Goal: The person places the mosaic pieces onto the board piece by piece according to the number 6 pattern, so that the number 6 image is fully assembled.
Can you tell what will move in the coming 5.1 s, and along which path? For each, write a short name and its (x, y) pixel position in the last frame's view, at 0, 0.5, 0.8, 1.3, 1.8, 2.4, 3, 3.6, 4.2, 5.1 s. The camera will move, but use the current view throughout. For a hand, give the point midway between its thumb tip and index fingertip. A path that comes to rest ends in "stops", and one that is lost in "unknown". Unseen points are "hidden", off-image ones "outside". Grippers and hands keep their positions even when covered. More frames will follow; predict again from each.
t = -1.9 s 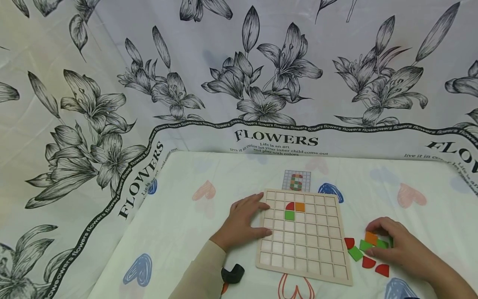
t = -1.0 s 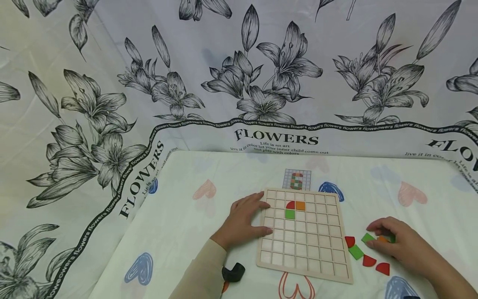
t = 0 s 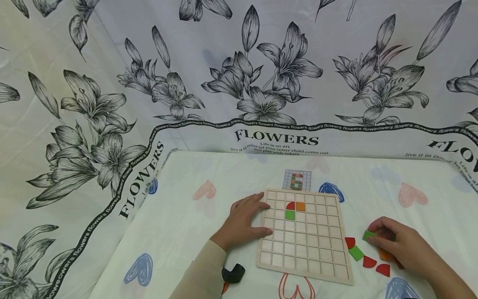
green square mosaic tile: (369, 236) (364, 234) (357, 225) (340, 216) (325, 213) (305, 212) (295, 211) (291, 223) stops
right hand: (364, 235) (359, 232) (351, 225) (336, 215) (320, 212) (300, 210) (291, 209) (289, 221) (288, 223) (284, 214)

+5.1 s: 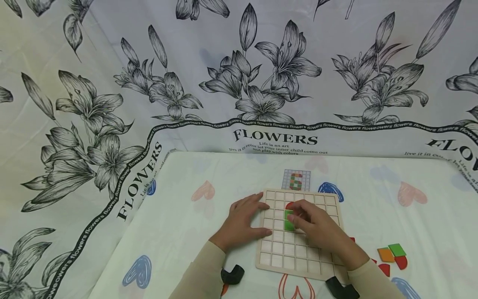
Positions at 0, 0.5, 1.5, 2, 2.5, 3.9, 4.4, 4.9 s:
green square mosaic tile: (356, 254) (356, 254) (356, 254) (356, 254) (356, 254) (356, 252) (361, 241) (366, 235)
right hand: (283, 214) (286, 208) (313, 198) (325, 200) (337, 208) (350, 246) (354, 244) (357, 238)

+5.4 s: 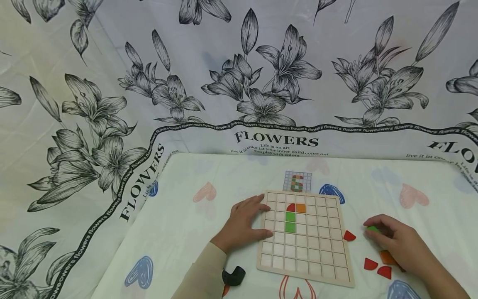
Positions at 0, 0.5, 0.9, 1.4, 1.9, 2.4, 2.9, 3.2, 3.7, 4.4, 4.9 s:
green square mosaic tile: (372, 229) (375, 228) (370, 228) (357, 222) (342, 219) (322, 217) (307, 221) (300, 222) (291, 234) (290, 238) (290, 238)
right hand: (362, 230) (363, 230) (358, 230) (345, 226) (330, 223) (314, 220) (301, 222) (294, 223) (286, 233) stops

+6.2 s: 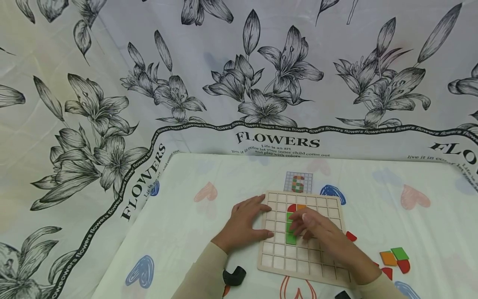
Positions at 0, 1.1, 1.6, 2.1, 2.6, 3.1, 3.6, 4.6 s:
red quarter-circle mosaic tile: (351, 237) (351, 237) (351, 237) (351, 237) (349, 236) (352, 233) (351, 231) (344, 227)
right hand: (293, 219) (319, 212) (333, 212) (342, 216) (342, 230) (343, 235) (345, 233) (339, 229)

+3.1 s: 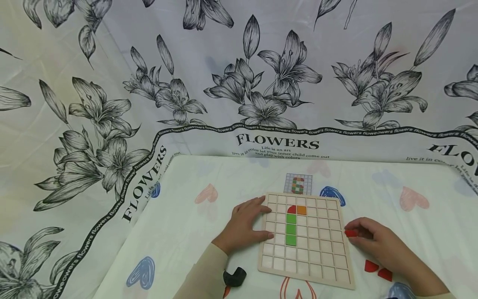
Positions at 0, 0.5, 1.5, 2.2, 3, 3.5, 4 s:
red quarter-circle mosaic tile: (351, 233) (350, 231) (343, 227) (335, 231) (327, 234) (317, 237) (302, 242)
right hand: (343, 236) (344, 234) (338, 230) (329, 233) (323, 237) (311, 239) (296, 245)

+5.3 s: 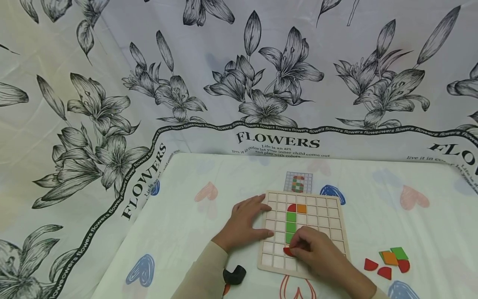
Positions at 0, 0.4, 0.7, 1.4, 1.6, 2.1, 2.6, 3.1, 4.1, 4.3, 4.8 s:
right hand: (286, 251) (286, 252) (286, 255) (286, 254) (285, 252) (283, 255) (286, 257) (285, 253) (283, 246) (284, 242) (289, 235)

